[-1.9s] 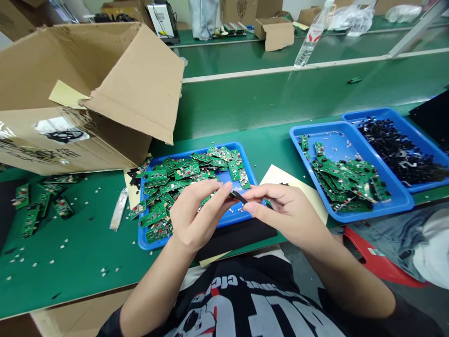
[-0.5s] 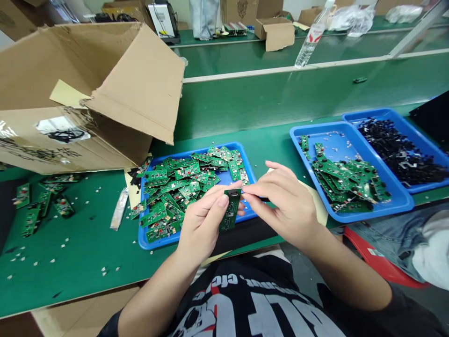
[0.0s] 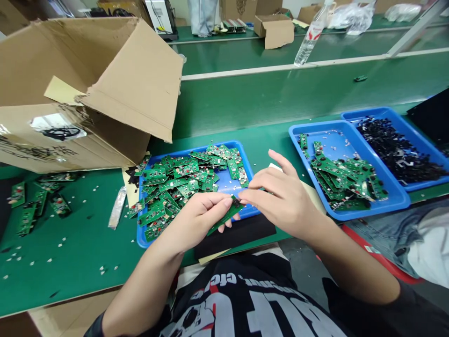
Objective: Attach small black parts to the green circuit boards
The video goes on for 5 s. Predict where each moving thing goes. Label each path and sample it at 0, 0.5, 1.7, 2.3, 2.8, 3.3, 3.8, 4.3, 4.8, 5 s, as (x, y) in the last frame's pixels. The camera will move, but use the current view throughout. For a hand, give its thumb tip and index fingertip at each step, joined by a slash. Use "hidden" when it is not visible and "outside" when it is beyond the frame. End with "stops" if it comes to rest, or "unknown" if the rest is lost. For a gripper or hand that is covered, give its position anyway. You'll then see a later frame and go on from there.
green circuit board: (226, 214) (223, 198) (226, 201) (235, 194) (237, 191) (240, 192) (248, 194) (253, 191) hidden hidden
thin black adhesive strip: (240, 199) (258, 189) (237, 200) (236, 189) (252, 180) (267, 171) (277, 166) (274, 190) (373, 160) (369, 155)
left hand: (238, 201)/(236, 225) (239, 203)/(242, 184) (236, 208)/(229, 193) (235, 198)/(237, 174) (234, 193)/(239, 173) (237, 189)/(244, 181) (238, 189)/(241, 179) (244, 181)/(248, 178) (212, 175)/(211, 162) (195, 174)/(192, 163)
right hand: (249, 192)/(242, 201) (304, 160)/(306, 120) (237, 207)/(239, 205) (239, 189)/(237, 197) (244, 184)/(242, 197) (246, 186)/(245, 197) (266, 170)/(266, 165) (263, 199)/(266, 180) (350, 157)/(362, 151) (355, 154)/(360, 155)

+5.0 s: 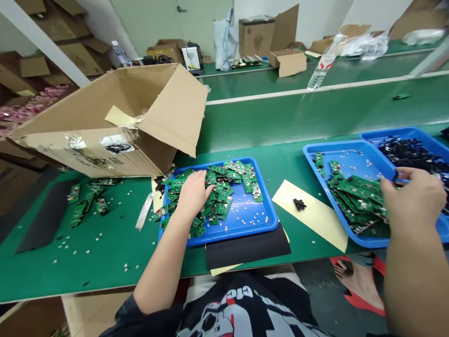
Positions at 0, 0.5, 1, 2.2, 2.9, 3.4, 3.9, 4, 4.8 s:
green circuit board: hidden (205, 173) (232, 177) (228, 195) (232, 198) (235, 198) stops
thin black adhesive strip: (396, 176) (308, 187) (240, 174) (242, 189) (238, 186) (241, 188) (241, 187) (242, 187) (249, 184)
left hand: (214, 185)/(212, 175) (206, 169)/(209, 166) (217, 172)/(219, 165) (240, 190)/(239, 190) (237, 187)/(243, 182) (240, 188)/(247, 183) (239, 186)/(247, 185) (239, 186)/(246, 187) (243, 196)/(249, 201)
right hand: (379, 174)/(385, 176) (300, 190)/(297, 184) (236, 183)/(235, 171) (243, 191)/(239, 193) (245, 189)/(238, 187) (243, 190)/(241, 195) (243, 190)/(240, 193) (243, 189)/(239, 192) (251, 187)/(244, 172)

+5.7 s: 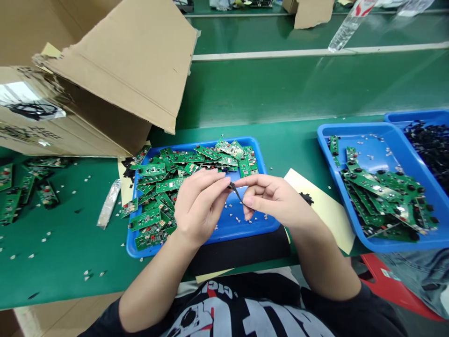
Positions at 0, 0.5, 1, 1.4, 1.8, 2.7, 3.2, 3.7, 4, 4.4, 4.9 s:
green circuit board: (226, 187) (219, 191) (230, 195) (237, 197) (240, 200) (235, 194) (231, 188) (221, 193) (224, 194) (239, 194) (237, 197)
thin black adhesive strip: (237, 193) (235, 187) (236, 193) (239, 194) (242, 183) (253, 180) (243, 188) (238, 190) (240, 192) (240, 186) (233, 185)
left hand: (226, 188)/(231, 184) (228, 188)/(227, 184) (230, 193)/(231, 192) (240, 201)/(240, 197) (239, 196)/(247, 183) (237, 196)/(251, 186) (234, 192)/(239, 181) (236, 194)/(233, 183) (239, 200)/(239, 184) (240, 203)/(244, 171) (236, 193)/(239, 177)
right hand: (240, 203)/(235, 190) (238, 196)/(240, 189) (238, 195)/(244, 197) (239, 196)/(241, 197) (246, 186)/(241, 188) (259, 184)/(254, 164) (244, 192)/(242, 182) (241, 195)/(244, 195) (242, 198)/(245, 197) (245, 191)/(245, 193) (243, 191)/(235, 192)

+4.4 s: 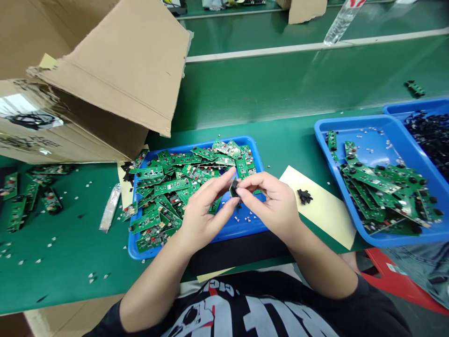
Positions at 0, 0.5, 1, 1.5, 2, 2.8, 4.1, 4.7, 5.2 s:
green circuit board: (234, 194) (233, 197) (233, 199) (233, 198) (234, 203) (276, 204) hidden hidden hidden
left hand: (236, 202)/(237, 171) (231, 193)/(234, 177) (230, 194)/(235, 175) (228, 193)/(235, 175) (229, 190)/(232, 178) (254, 203)/(250, 180) (300, 204)/(306, 193) (297, 209)/(296, 197) (200, 273)/(201, 275)
right hand: (240, 191)/(239, 193) (238, 191)/(230, 192) (236, 191)/(230, 193) (237, 188)/(231, 193) (271, 163)/(269, 166) (296, 213)/(298, 196) (310, 202)/(302, 190) (301, 192)/(309, 197) (318, 196)/(315, 193)

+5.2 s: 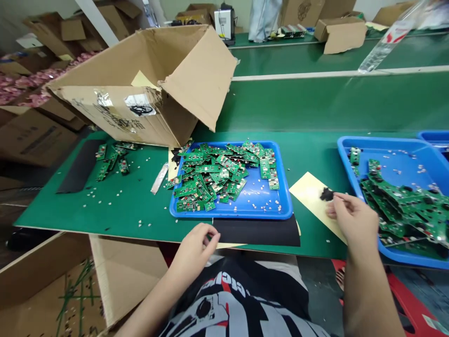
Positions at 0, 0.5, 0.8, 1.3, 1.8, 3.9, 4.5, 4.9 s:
green circuit board: hidden hidden hidden hidden hidden (200, 178) (260, 147) (274, 136)
thin black adhesive strip: hidden hidden hidden hidden hidden (321, 233) (285, 153) (293, 110)
black adhesive sheet: (255, 231) (258, 232) (252, 238) (255, 249) (253, 250) (245, 230) stops
left hand: (219, 235)/(219, 239) (223, 231)/(213, 227) (220, 239)/(212, 230) (218, 245)/(218, 239) (217, 240)/(215, 239) (209, 172)/(207, 172) (261, 127)/(262, 109) (279, 121)/(272, 104)
right hand: (333, 199)/(331, 198) (330, 196)/(341, 202) (294, 217)/(291, 214) (220, 235)/(212, 231) (221, 234)/(216, 237) (325, 212)/(343, 185) (283, 129)/(275, 129) (300, 114)/(290, 116)

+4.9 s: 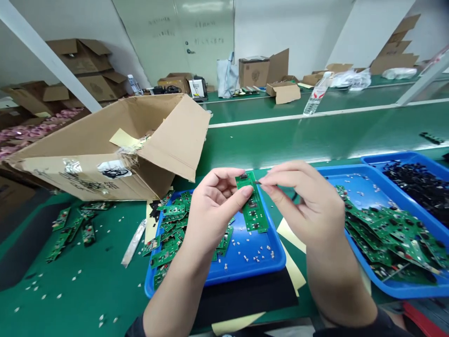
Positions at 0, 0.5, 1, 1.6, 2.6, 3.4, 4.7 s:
green circuit board: (251, 202) (251, 202) (251, 201) (250, 199) (247, 196) (243, 196) (237, 188)
thin black adhesive strip: (261, 183) (251, 180) (248, 179) (248, 179) (256, 181) (246, 176) (275, 181)
left hand: (252, 189)/(244, 172) (248, 187)/(248, 171) (247, 185)/(249, 173) (247, 185)/(248, 171) (244, 179)/(241, 166) (242, 181)/(239, 164) (253, 198)/(251, 178)
right hand: (268, 185)/(260, 189) (261, 184)/(251, 190) (258, 182)/(252, 191) (260, 183)/(252, 191) (257, 180)/(248, 186) (255, 176)/(243, 179) (258, 183)/(254, 185)

